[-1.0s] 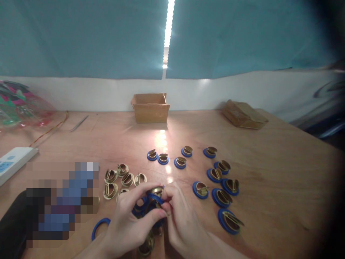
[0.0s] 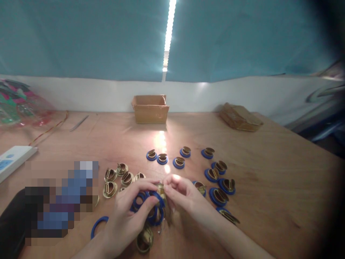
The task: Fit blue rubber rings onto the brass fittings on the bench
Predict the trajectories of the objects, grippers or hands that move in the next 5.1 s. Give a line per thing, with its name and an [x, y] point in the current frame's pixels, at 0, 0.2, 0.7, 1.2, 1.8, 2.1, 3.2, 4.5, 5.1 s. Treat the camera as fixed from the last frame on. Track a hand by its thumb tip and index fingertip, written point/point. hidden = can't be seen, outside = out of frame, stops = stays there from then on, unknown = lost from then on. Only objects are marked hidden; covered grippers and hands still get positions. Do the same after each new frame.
brass fitting: [160, 190] [160, 187] [165, 177] [158, 185] [156, 188] [155, 188] [145, 174] [134, 170] [133, 170]
blue rubber ring: [156, 198] [157, 199] [179, 184] [199, 171] [199, 171] [199, 171] [199, 171] [199, 171] [195, 174]
left hand: [153, 195]/[157, 192] [152, 195]/[153, 195] [151, 185]/[156, 178] [155, 189]/[160, 181] [155, 193]/[161, 179] [155, 194]/[161, 180] [144, 176]/[146, 167] [142, 174]/[138, 163] [142, 174]/[138, 164]
right hand: [162, 185]/[164, 192] [165, 179]/[167, 190] [169, 172]/[172, 181] [161, 197]/[157, 197] [159, 198]/[161, 201] [161, 195]/[165, 203] [166, 194]/[169, 204] [166, 212]/[184, 226] [187, 167]/[188, 174]

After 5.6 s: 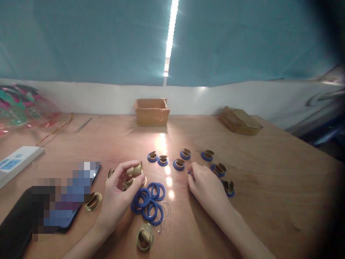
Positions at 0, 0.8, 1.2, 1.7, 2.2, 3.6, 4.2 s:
blue rubber ring: [191, 173] [154, 191] [155, 191] [162, 190] [158, 194] [156, 190] [154, 192]
left hand: [143, 174]/[139, 164] [137, 169]/[135, 163] [136, 168]/[134, 164] [137, 170]/[135, 166] [138, 171]/[137, 167] stops
right hand: [195, 175]/[191, 177] [159, 205]/[149, 207] [168, 197]/[152, 195] [170, 183]/[160, 185] [160, 189]/[157, 186] [160, 185]/[161, 186] [158, 191]/[158, 189]

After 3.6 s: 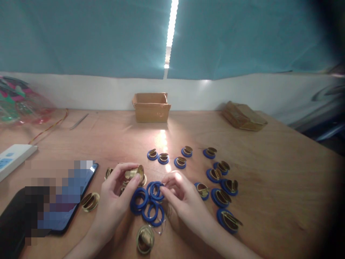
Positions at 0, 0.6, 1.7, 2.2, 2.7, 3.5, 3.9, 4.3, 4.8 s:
brass fitting: [135, 173] [135, 174] [133, 170] [125, 162] [131, 160] [131, 164] stops
brass fitting with blue ring: [153, 154] [153, 154] [153, 154] [153, 154] [153, 154] [156, 156] [155, 172] [158, 193] [161, 183]
left hand: [139, 173]/[138, 167] [139, 173]/[138, 167] [137, 170]/[135, 165] [132, 164]/[128, 156] [125, 164]/[133, 157] [160, 157]/[158, 150] [158, 173]/[157, 161] [163, 197]/[164, 186] [162, 189]/[168, 181]
right hand: [161, 186]/[162, 186] [158, 191]/[159, 189] [165, 189]/[162, 190] [166, 189]/[163, 193] [169, 187]/[166, 192] [171, 186]/[169, 194] [170, 183]/[168, 189] [159, 202]/[159, 186] [166, 188]/[166, 184]

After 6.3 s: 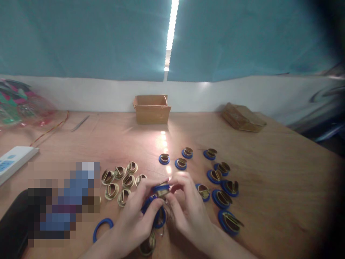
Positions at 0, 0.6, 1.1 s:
left hand: [158, 198]/[162, 185] [156, 191]/[157, 182] [154, 192]/[155, 184]

